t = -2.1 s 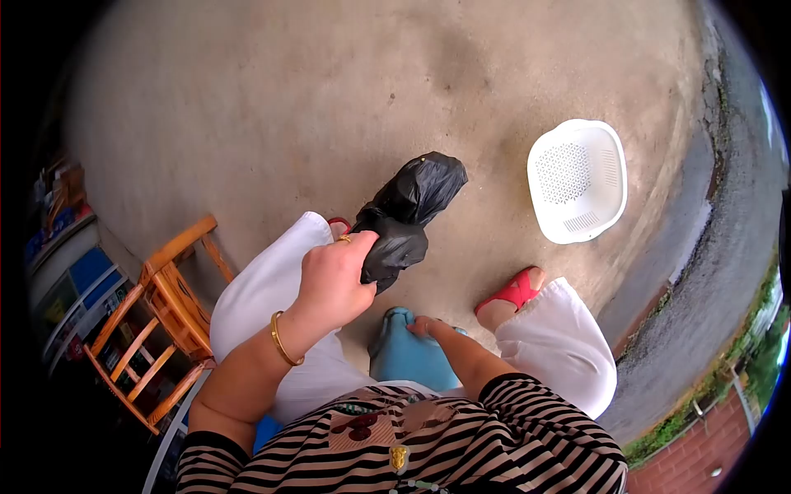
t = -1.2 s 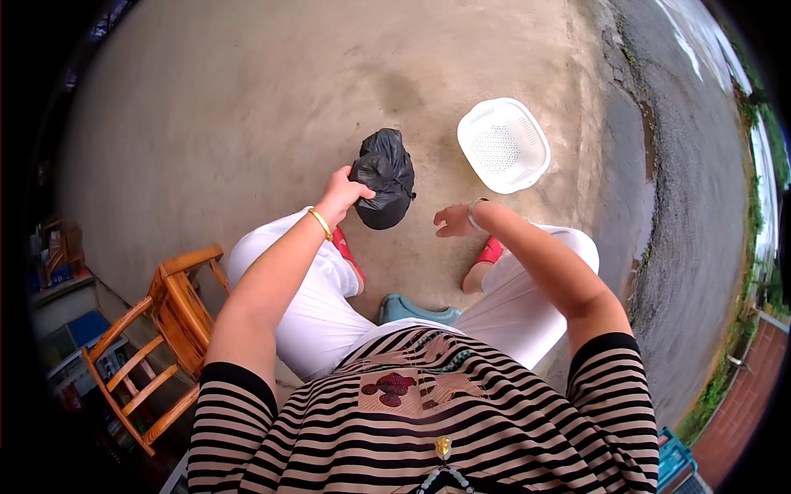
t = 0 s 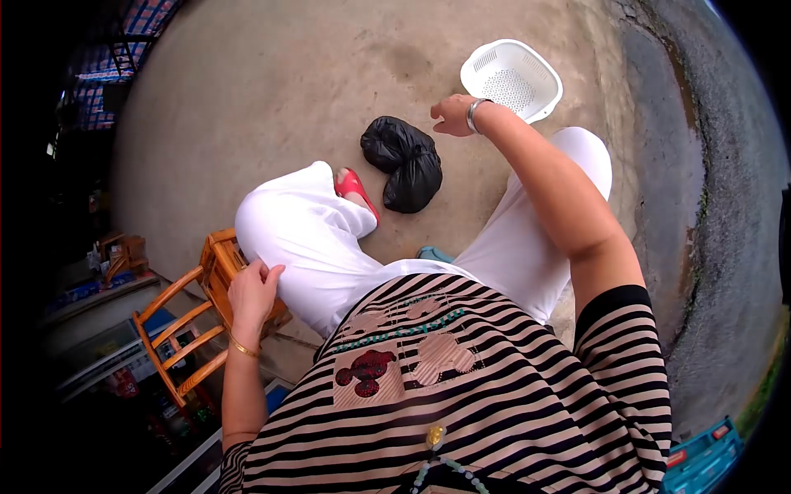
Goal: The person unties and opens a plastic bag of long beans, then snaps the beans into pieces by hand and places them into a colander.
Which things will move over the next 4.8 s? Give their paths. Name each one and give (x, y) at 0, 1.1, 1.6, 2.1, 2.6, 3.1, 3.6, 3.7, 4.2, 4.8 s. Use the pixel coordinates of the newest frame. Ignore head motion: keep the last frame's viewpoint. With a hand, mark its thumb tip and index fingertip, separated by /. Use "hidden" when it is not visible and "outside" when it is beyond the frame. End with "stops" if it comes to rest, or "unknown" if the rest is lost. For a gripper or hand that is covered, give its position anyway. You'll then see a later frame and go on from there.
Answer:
black plastic bag of long beans: (404, 163) (393, 157) (390, 159) (391, 157) (397, 157) (390, 150) (395, 165) (397, 172) (387, 172) (398, 187)
left hand: (281, 269)/(264, 281) (331, 139)/(335, 143) (322, 131)/(321, 129) (342, 146)/(341, 142) (361, 153)/(363, 150) (410, 166)/(412, 163) (405, 160)/(406, 166) (405, 158)/(405, 164) (386, 155)/(394, 141) (406, 163)/(404, 152)
right hand: (438, 130)/(438, 118) (428, 151)/(424, 153) (418, 154)/(417, 151) (417, 153)/(419, 148) (420, 155)/(423, 154) (417, 166)/(419, 163) (412, 164)/(412, 159) (409, 163)/(413, 158) (400, 161)/(410, 157) (404, 169)/(420, 169)

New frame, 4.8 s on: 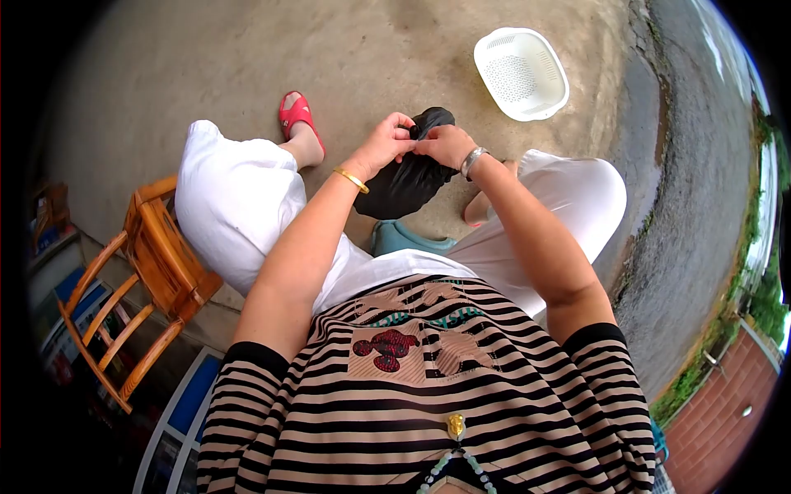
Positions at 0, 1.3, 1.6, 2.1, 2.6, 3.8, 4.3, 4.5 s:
black plastic bag of long beans: (405, 170) (339, 76) (326, 88) (366, 110) (435, 183) (446, 192) (452, 194) (453, 200)
left hand: (416, 142)/(415, 127) (288, 29)/(277, 16) (271, 44)/(264, 34) (305, 51)/(298, 33) (453, 79)/(446, 48) (471, 161)/(458, 116) (476, 167)/(475, 161) (474, 169)/(477, 162)
right hand: (414, 148)/(426, 149) (559, 237)/(565, 241) (504, 349)/(505, 347) (491, 130)/(497, 110) (480, 203)/(506, 66) (511, 154)/(504, 146) (511, 160)/(516, 150) (516, 154)/(518, 148)

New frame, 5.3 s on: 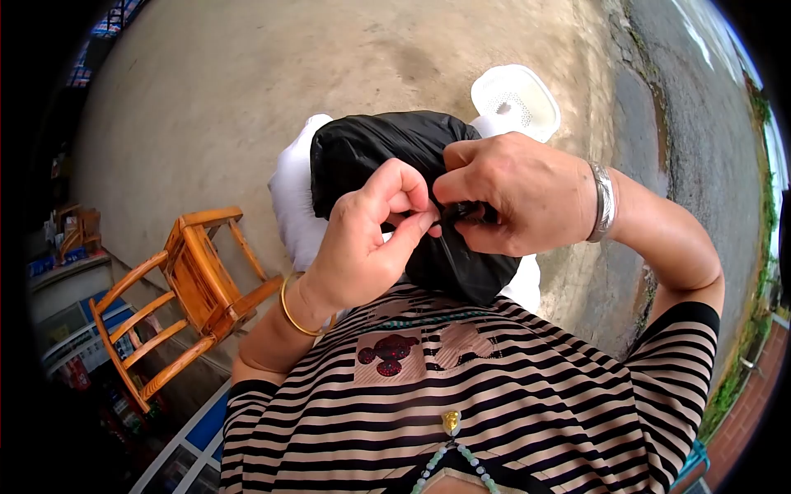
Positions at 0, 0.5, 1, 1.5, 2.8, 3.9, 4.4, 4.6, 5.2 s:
black plastic bag of long beans: (414, 191) (423, 192) (414, 177) (406, 186) (390, 158) (377, 155) (385, 150) (394, 144) (400, 148)
left hand: (424, 219)/(419, 208) (422, 197)/(417, 187) (366, 149)/(365, 150) (373, 170)/(371, 173) (346, 166)/(352, 167) (397, 204)/(389, 212) (398, 187)/(389, 195) (416, 194)/(404, 197) (382, 182)/(378, 178)
right hand: (467, 230)/(467, 213) (447, 228)/(479, 209) (449, 107)/(460, 121) (444, 125)/(447, 131) (441, 132)/(442, 142) (398, 175)/(407, 175) (422, 137)/(423, 138) (428, 125)/(428, 128) (456, 116)/(455, 115)

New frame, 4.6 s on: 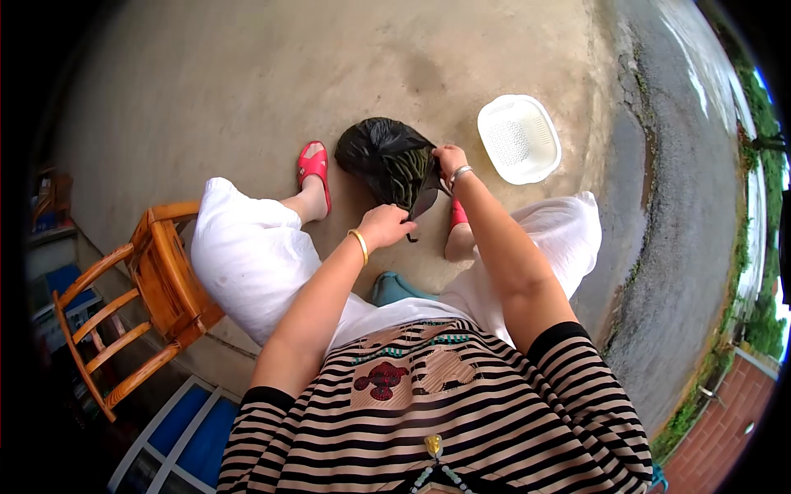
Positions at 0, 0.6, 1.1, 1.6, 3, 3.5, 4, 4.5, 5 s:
black plastic bag of long beans: (391, 163) (397, 169) (385, 165) (393, 170) (393, 147) (402, 155) stops
pale green long bean: hidden hidden hidden hidden hidden (364, 106) (347, 72) (345, 47) (341, 42)
left hand: (413, 227)/(398, 227) (373, 203)/(367, 196) (352, 162)/(336, 145) (373, 164)/(374, 157) (360, 109)/(369, 101) (368, 94)/(376, 99) (345, 57)/(359, 60) (341, 42)/(355, 40) (337, 43)/(350, 37)
right hand: (431, 151)/(431, 153) (466, 147)/(463, 145) (414, 156)/(408, 152) (430, 203)/(438, 200) (395, 137)/(396, 132) (450, 76)/(451, 59) (428, 114)/(420, 140) (435, 128)/(419, 137) (428, 129)/(414, 134)

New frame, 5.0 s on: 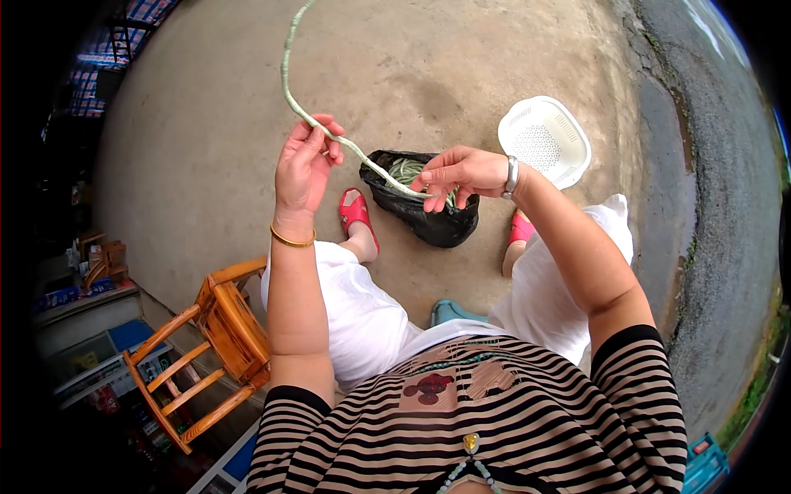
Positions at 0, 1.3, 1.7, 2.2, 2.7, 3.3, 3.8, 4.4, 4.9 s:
black plastic bag of long beans: (423, 199) (423, 199) (423, 199) (423, 199) (423, 199) (423, 199) (434, 200) (431, 214) (427, 209)
pale green long bean: (321, 127) (365, 146) (386, 137) (376, 143) (396, 184) (381, 165) (372, 155) (368, 158) (395, 167)
left hand: (317, 128)/(328, 118) (377, 142)/(380, 156) (386, 155)/(390, 163) (401, 177)/(408, 183) (405, 201)/(410, 194) (398, 181)/(401, 159) (390, 171)/(391, 151) (395, 185)/(393, 163) (429, 209)/(408, 164)
right hand: (426, 186)/(417, 191) (406, 183)/(411, 188) (408, 187)/(410, 181) (413, 208)/(409, 202) (427, 192)/(428, 184) (449, 184)/(452, 182) (445, 204)/(449, 204) (455, 268)/(456, 268) (429, 185)/(433, 190)

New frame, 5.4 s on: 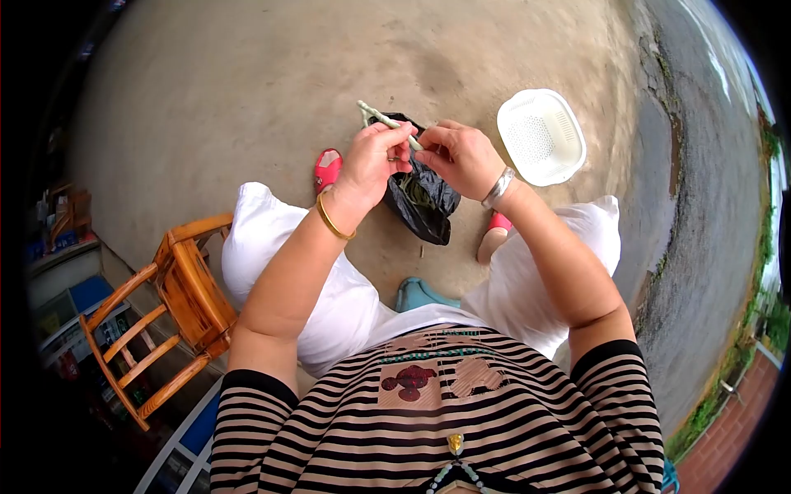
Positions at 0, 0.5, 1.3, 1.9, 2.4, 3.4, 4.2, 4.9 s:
pale green long bean: (384, 120) (399, 119) (391, 123) (442, 140) (411, 116) (442, 138) (408, 126) (408, 124)
short snapped bean piece: hidden hidden (539, 106) (482, 128) hidden hidden hidden (524, 140)
left hand: (405, 122)/(414, 132) (423, 125)/(424, 133) (409, 126)/(414, 125) (445, 163)/(461, 151) (423, 156)/(427, 110) (451, 190)/(449, 140) (439, 138)/(443, 138) (444, 140)/(443, 138)
right hand: (426, 156)/(430, 149) (436, 148)/(438, 141) (548, 76)/(540, 78) (458, 128)/(460, 136) (438, 240)/(443, 232) (449, 145)/(443, 156) (453, 140)/(446, 157) (522, 117)/(516, 124)

